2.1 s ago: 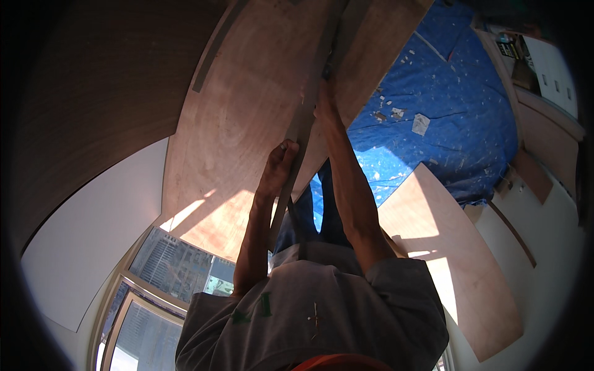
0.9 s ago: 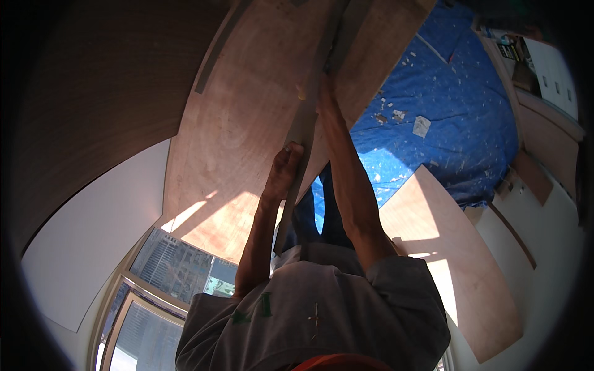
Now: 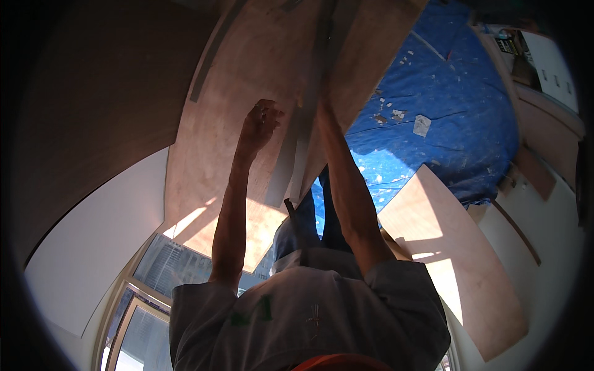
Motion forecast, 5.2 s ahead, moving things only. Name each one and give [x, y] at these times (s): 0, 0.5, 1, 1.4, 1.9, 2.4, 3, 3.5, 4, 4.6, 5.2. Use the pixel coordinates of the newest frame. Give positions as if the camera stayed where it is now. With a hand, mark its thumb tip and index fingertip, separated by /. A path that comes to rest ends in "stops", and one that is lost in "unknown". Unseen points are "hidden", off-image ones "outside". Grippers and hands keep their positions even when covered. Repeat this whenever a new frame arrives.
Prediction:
yellow-handled tin snips: [320, 70] [309, 85] [306, 83] [306, 83] [316, 67] [335, 61] [316, 30] [302, 41] [301, 34] stops
grey-brown laminate strip: [306, 121] [305, 119] [302, 115] [304, 114] [298, 87] [212, 63] [227, 68] hidden hidden hidden [206, 60]
left hand: [278, 105]/[280, 108] [317, 23]/[312, 25] [315, 23]/[311, 26] [315, 23]/[311, 26] outside outside outside outside outside outside [205, 58]/[211, 55]
right hand: [307, 73]/[303, 76] [302, 80]/[301, 80] [298, 76]/[299, 74] [302, 78]/[301, 75] [303, 81]/[307, 75] [315, 80]/[336, 66] [298, 47]/[336, 33] [285, 62]/[324, 43] [285, 63]/[318, 43] [290, 58]/[319, 43] [366, 39]/[374, 30]

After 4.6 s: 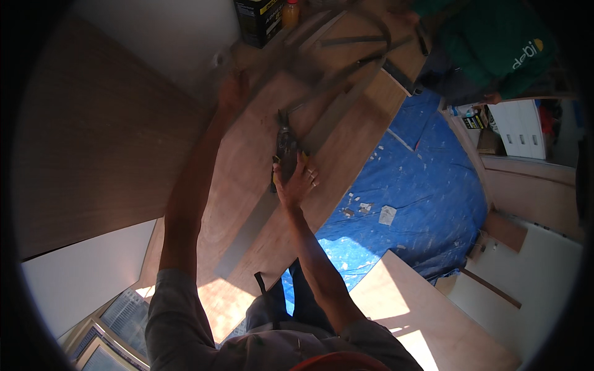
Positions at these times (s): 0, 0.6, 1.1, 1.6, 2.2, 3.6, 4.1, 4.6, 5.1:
grey-brown laminate strip: hidden [206, 159] [215, 200] [197, 199] [86, 220] [494, 353] [530, 279] [511, 271] [528, 232]
grey-brown laminate strip: [342, 74] [342, 74] [355, 63] [330, 16] hidden [492, 335] [535, 288] [521, 283] [544, 244]
left hand: [247, 74]/[242, 71] [206, 158]/[210, 154] [213, 210]/[217, 206] [199, 209]/[202, 204] [85, 230]/[94, 204] unknown
right hand: [274, 165]/[300, 153] [340, 152]/[348, 142] [298, 106]/[287, 101] [280, 98]/[278, 98] unknown

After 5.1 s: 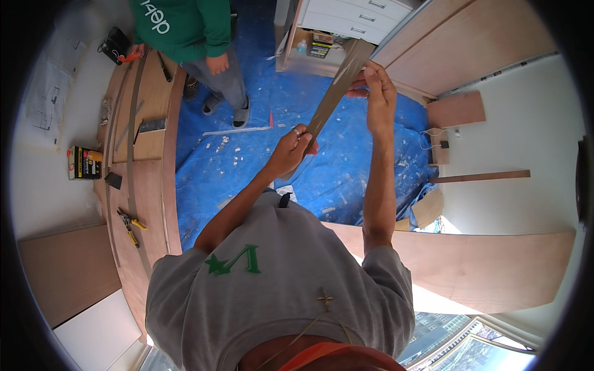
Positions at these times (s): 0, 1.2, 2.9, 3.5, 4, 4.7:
grey-brown laminate strip: [314, 128] [336, 16] outside outside outside outside
grey-brown laminate strip: [317, 124] [336, 14] outside outside outside outside
left hand: [309, 135]/[315, 140] [338, 16]/[337, 19] outside outside outside outside
right hand: [366, 69]/[354, 68] [342, 0]/[340, 1] outside outside outside outside

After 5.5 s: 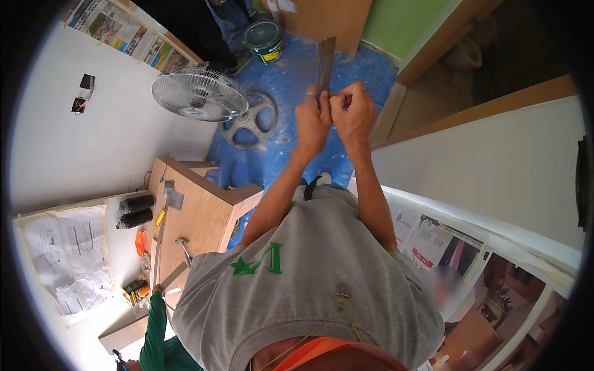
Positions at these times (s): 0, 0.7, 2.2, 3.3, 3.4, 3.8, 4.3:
grey-brown laminate strip: [323, 83] [327, 29] outside outside outside outside outside
grey-brown laminate strip: [328, 83] [331, 29] outside outside outside outside outside
left hand: [325, 94]/[323, 93] [331, 37]/[336, 34] outside outside outside outside outside
right hand: [339, 92]/[345, 94] [337, 13]/[340, 12] outside outside outside outside/[270, 0] outside

